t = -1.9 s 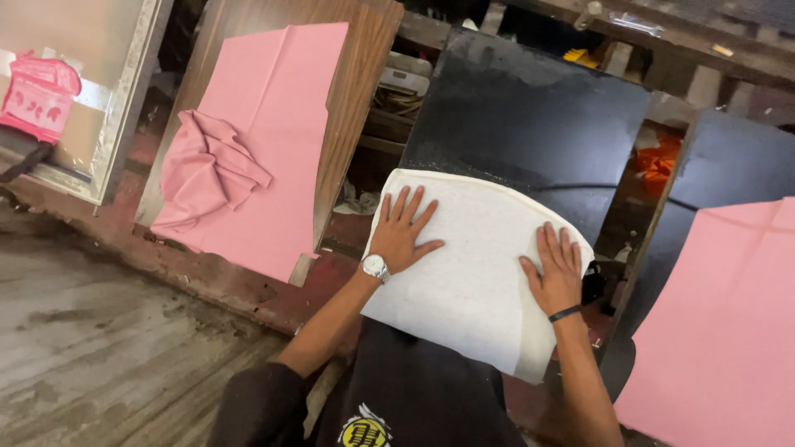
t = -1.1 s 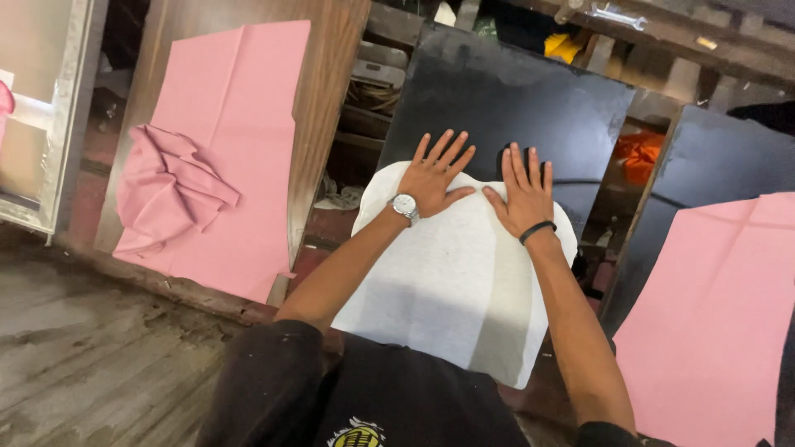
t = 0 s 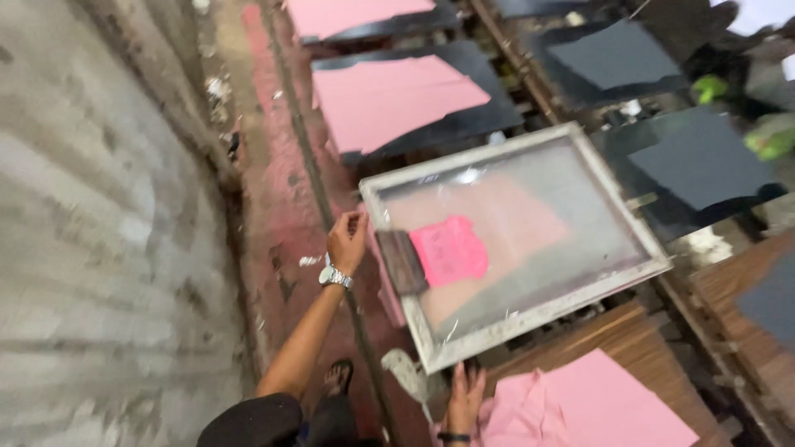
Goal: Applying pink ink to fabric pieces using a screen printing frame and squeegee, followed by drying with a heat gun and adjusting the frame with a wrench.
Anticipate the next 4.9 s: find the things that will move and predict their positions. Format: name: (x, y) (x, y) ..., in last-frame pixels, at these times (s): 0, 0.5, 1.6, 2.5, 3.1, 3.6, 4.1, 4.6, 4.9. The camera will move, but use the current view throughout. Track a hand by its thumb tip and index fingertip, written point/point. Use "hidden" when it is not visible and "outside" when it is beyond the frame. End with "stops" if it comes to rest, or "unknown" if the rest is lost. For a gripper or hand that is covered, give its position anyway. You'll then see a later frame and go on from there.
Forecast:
metal screen printing frame: (509, 236) (496, 239) outside outside outside outside outside outside outside
dark wooden squeegee: (401, 262) (400, 272) outside outside hidden hidden hidden hidden hidden
left hand: (364, 215)/(362, 217) (409, 171)/(391, 183) outside outside outside outside outside outside outside
right hand: (463, 366)/(483, 367) (481, 349)/(465, 357) outside outside outside outside outside outside outside

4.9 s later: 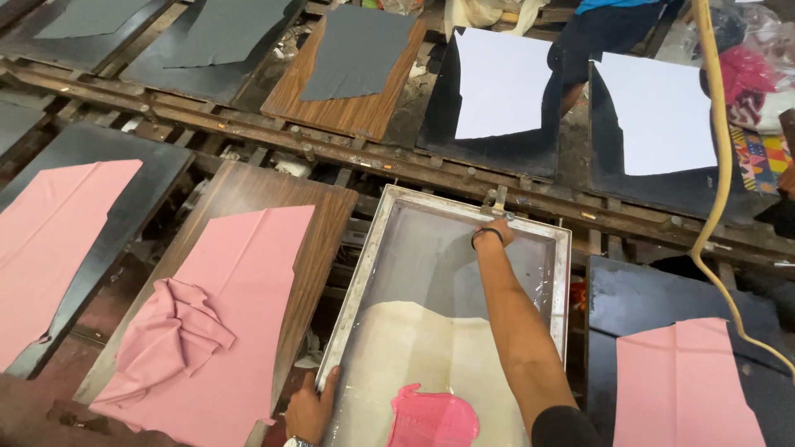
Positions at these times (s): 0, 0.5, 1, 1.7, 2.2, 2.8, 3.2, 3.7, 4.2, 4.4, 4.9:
small steel wrench: (504, 217) (510, 215) (523, 218) (522, 211) (530, 186) (480, 217) (496, 215) (495, 195) (488, 190) (485, 192) (589, 273)
right hand: (488, 227)/(504, 221) (511, 219)/(505, 232) (517, 217)/(530, 227) (503, 184)/(533, 200) (527, 181)/(549, 197) (477, 221)/(470, 222) (492, 211)/(494, 228) (513, 191)/(506, 190) (494, 188)/(496, 188) (505, 194)/(504, 195) (571, 284)/(572, 289)

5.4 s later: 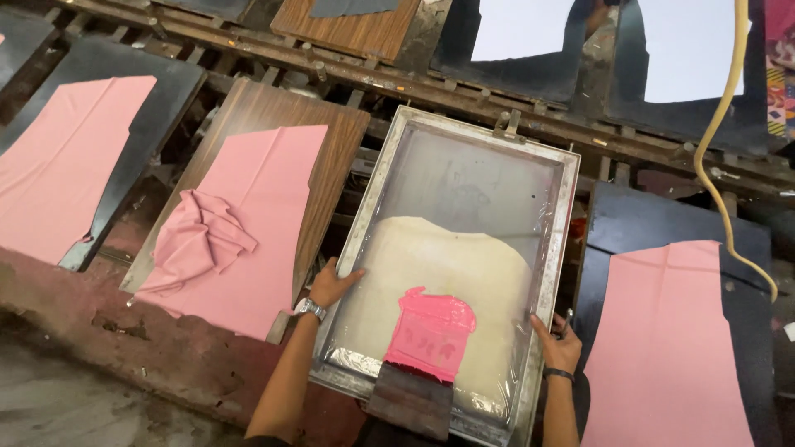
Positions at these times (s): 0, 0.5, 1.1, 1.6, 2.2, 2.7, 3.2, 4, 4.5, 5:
metal screen printing frame: (452, 267) (459, 262) (455, 262) (461, 258) (451, 260) (456, 250) (456, 255) (453, 258) (452, 259) (455, 249)
dark wooden squeegee: (411, 401) (416, 401) (418, 402) (417, 403) (411, 400) (412, 386) (413, 391) (412, 385) (414, 376) (417, 369)
small steel wrench: (566, 322) (563, 314) (563, 312) (562, 310) (535, 135) (512, 121) (502, 124) (522, 152) (496, 140) (508, 120)
left hand: (364, 271)/(332, 257) (367, 273)/(346, 272) (366, 278)/(355, 280) (366, 274)/(352, 279) (367, 268)/(343, 270) (363, 267)/(342, 276) (365, 267)/(344, 271) (365, 267)/(346, 273) (364, 270)/(342, 270) (364, 266)/(349, 249)
right hand: (535, 316)/(555, 316) (525, 313)/(538, 321) (524, 318)/(536, 323) (527, 314)/(538, 320) (529, 147)/(532, 145) (525, 115)/(519, 119) (496, 111)/(509, 111) (520, 158)/(511, 161) (494, 145)/(484, 148) (516, 114)/(510, 116)

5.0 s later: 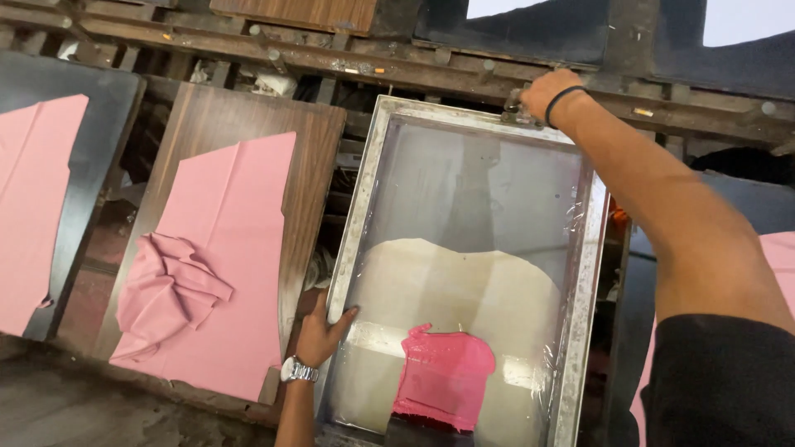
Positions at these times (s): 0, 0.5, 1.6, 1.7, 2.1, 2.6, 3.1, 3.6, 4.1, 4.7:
dark wooden squeegee: (429, 433) (430, 434) hidden hidden (417, 415) (419, 417) (422, 420) (416, 423) hidden hidden
small steel wrench: (519, 99) (480, 82) (496, 131) (496, 125) (510, 119) (495, 78) (492, 85) (479, 81) (500, 110) (533, 134)
right hand: (529, 91)/(522, 93) (498, 86)/(505, 87) (496, 136)/(480, 141) (492, 130)/(475, 135) (515, 120)/(520, 124) (508, 85)/(495, 83) (502, 95)/(510, 97) (491, 74)/(508, 80) (506, 95)/(519, 97) (534, 135)/(520, 152)

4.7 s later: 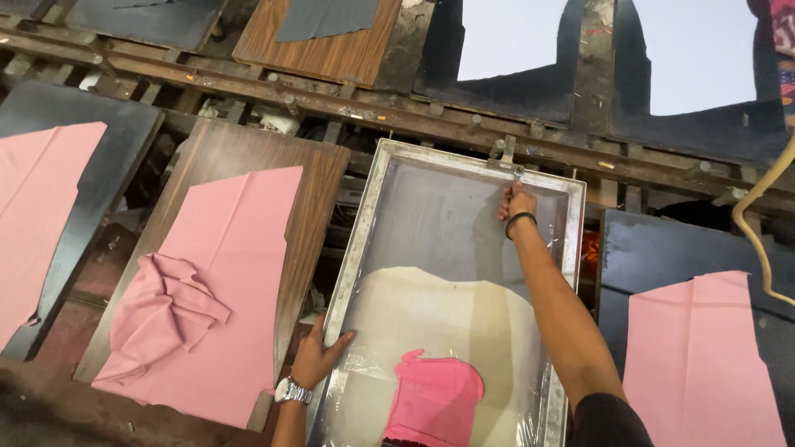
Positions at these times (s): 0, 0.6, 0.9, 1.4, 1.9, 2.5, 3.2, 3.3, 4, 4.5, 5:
metal screen printing frame: (453, 298) (452, 298) (452, 290) (456, 291) (454, 293) (464, 295) (456, 310) (454, 315) (453, 318) (449, 320) (452, 310)
small steel wrench: (515, 180) (532, 174) (527, 162) (523, 159) (513, 146) (501, 93) (584, 365) (573, 385) (573, 368) (547, 248) (537, 181)
left hand: (352, 337)/(324, 314) (352, 337)/(326, 313) (350, 335)/(330, 316) (353, 335)/(336, 324) (353, 335)/(330, 339) (351, 343)/(326, 340) (352, 341)/(332, 338) (351, 342)/(331, 338) (352, 335)/(331, 334) (356, 335)/(330, 305) (354, 336)/(331, 301)
right hand: (516, 181)/(505, 195) (527, 169)/(532, 186) (530, 117)/(548, 141) (496, 123)/(519, 130) (528, 143)/(528, 151) (517, 88)/(529, 91) (563, 368)/(580, 377) (551, 383)/(583, 385) (548, 369)/(582, 387) (554, 255)/(546, 259) (532, 186)/(526, 189)

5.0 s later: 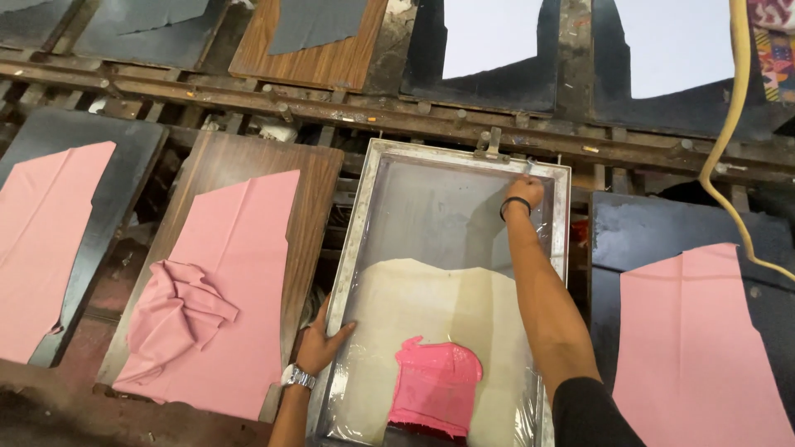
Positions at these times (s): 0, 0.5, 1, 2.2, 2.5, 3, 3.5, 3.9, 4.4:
metal screen printing frame: (450, 296) (450, 290) (449, 285) (451, 298) (451, 314) (455, 316) (461, 320) (451, 318) (452, 319)
dark wooden squeegee: (425, 436) (425, 432) (426, 423) outside outside stops
small steel wrench: (528, 169) (500, 152) (489, 140) (577, 261) (591, 396) (576, 376) (577, 383) (575, 378) (579, 368)
left hand: (358, 324)/(334, 293) (359, 319)/(336, 290) (355, 319)/(330, 287) (361, 325)/(333, 295) (359, 331)/(329, 302) (360, 350)/(344, 339) (357, 352)/(341, 334) (359, 342)/(344, 344) (359, 345)/(342, 348)
right hand: (524, 173)/(518, 178) (509, 157)/(512, 157) (513, 136)/(498, 134) (563, 251)/(564, 261) (567, 374)/(569, 379) (534, 380)/(558, 381) (540, 385)/(546, 375) (536, 382)/(548, 378) (538, 381)/(552, 379)

